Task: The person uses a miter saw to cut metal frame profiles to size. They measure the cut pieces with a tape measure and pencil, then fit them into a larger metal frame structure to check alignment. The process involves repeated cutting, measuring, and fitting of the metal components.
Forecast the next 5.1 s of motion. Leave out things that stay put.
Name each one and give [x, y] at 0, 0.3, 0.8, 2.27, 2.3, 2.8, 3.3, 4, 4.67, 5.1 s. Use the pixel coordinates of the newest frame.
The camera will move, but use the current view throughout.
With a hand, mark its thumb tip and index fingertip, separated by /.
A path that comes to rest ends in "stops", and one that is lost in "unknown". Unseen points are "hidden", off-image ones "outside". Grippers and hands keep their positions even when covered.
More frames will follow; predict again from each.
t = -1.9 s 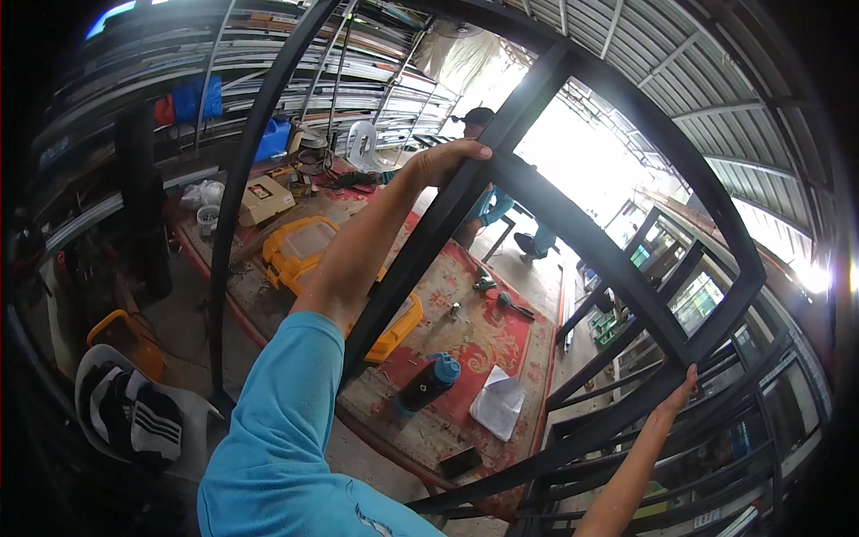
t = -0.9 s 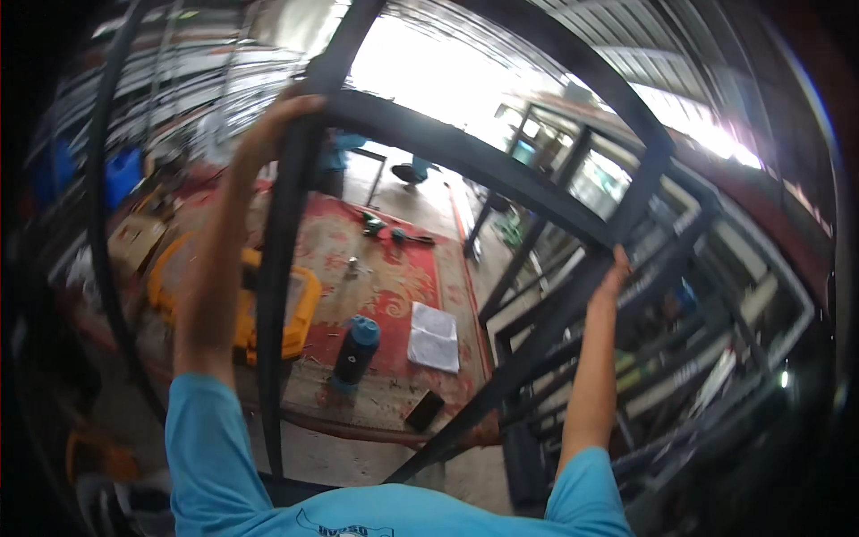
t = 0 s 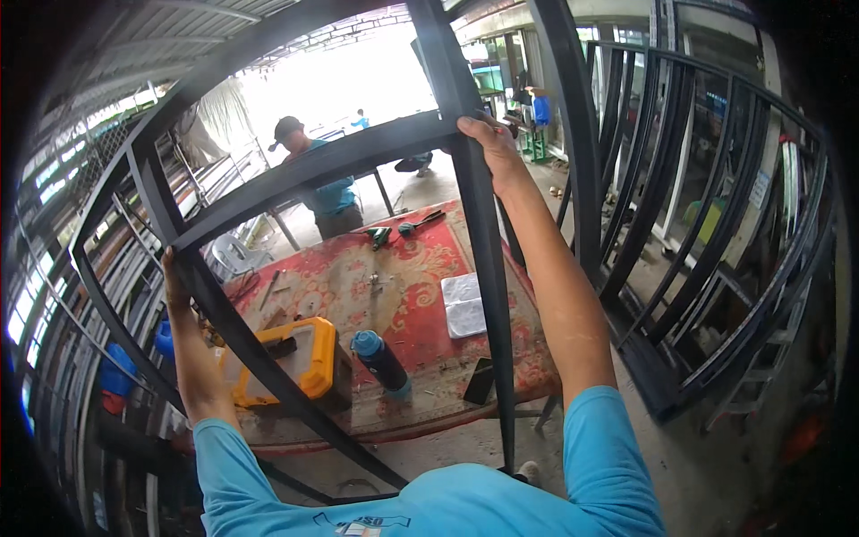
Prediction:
short dark metal profile: [309, 172] [310, 168] [315, 172] [321, 175] [320, 175] [328, 178] [331, 193] [346, 238] [350, 280] [295, 307]
yellow pencil: hidden hidden hidden hidden hidden hidden [545, 153] [606, 211] [617, 234] [652, 160]
left hand: [167, 248]/[187, 241] [156, 252]/[174, 238] [158, 255]/[178, 244] [174, 249]/[195, 239] [175, 250]/[197, 240] [183, 250]/[199, 248] [179, 277]/[192, 265] [173, 310]/[188, 296] [149, 311]/[164, 298] [129, 353]/[146, 326]
right hand: [461, 124]/[453, 116] [454, 122]/[444, 112] [460, 128]/[448, 116] [479, 125]/[472, 111] [479, 125]/[472, 111] [498, 129]/[487, 114] [514, 143]/[502, 126] [568, 190]/[564, 161] [567, 237]/[565, 180] [588, 214]/[598, 174]

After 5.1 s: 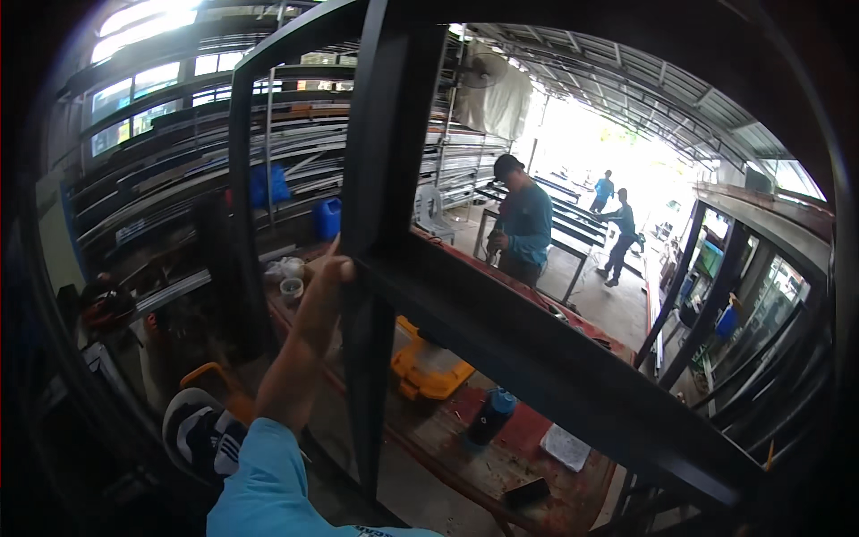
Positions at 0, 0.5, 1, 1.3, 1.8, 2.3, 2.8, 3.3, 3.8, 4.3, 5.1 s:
short dark metal profile: [564, 369] [552, 368] [582, 353] [579, 307] [569, 300] [581, 452] outside hidden hidden hidden hidden
yellow pencil: [769, 456] [767, 481] [761, 513] [724, 414] [696, 369] [627, 453] outside hidden hidden hidden hidden
left hand: [355, 226]/[385, 220] [344, 235]/[377, 227] [344, 226]/[380, 215] [399, 220]/[422, 210] [448, 207]/[479, 209] [446, 194]/[464, 205] [557, 462]/[569, 442] unknown

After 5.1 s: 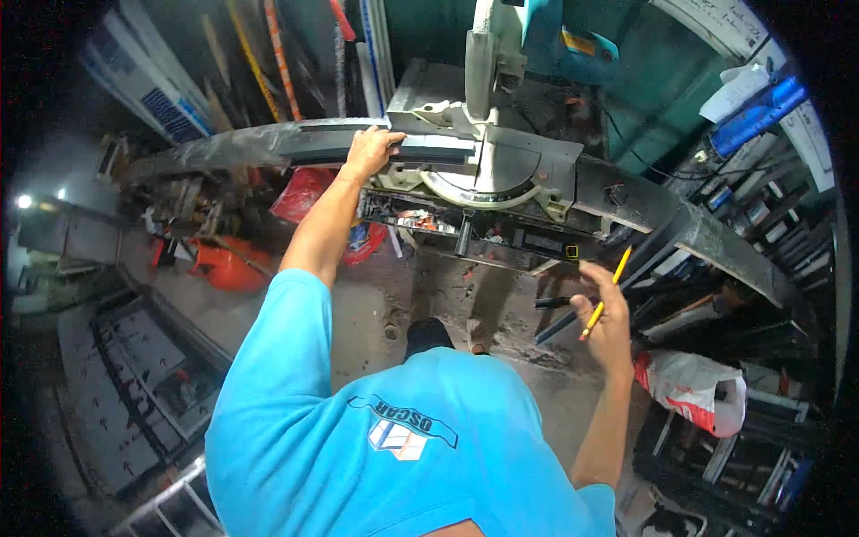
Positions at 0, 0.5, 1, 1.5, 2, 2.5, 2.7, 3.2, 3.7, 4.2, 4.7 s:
short dark metal profile: [380, 148] [391, 139] stops
yellow pencil: [607, 291] [620, 174] [611, 63] [585, 145] [604, 56] [599, 95] [597, 114] [591, 127] [593, 124] [594, 135] [588, 159]
miter saw with teal handle: [517, 47] [510, 45] [529, 91] [522, 123] [515, 93] [515, 106] [515, 112] [514, 114] [512, 112] [513, 116] [513, 124]
left hand: [395, 152]/[403, 136] [425, 147]/[430, 126] stops
right hand: [572, 297]/[586, 269] outside [567, 64]/[606, 67] [548, 137]/[582, 130] [572, 33]/[561, 75] [572, 67]/[557, 103] [573, 82]/[555, 116] [569, 93]/[551, 123] [570, 92]/[551, 122] [571, 100]/[552, 129] [568, 122]/[551, 141]

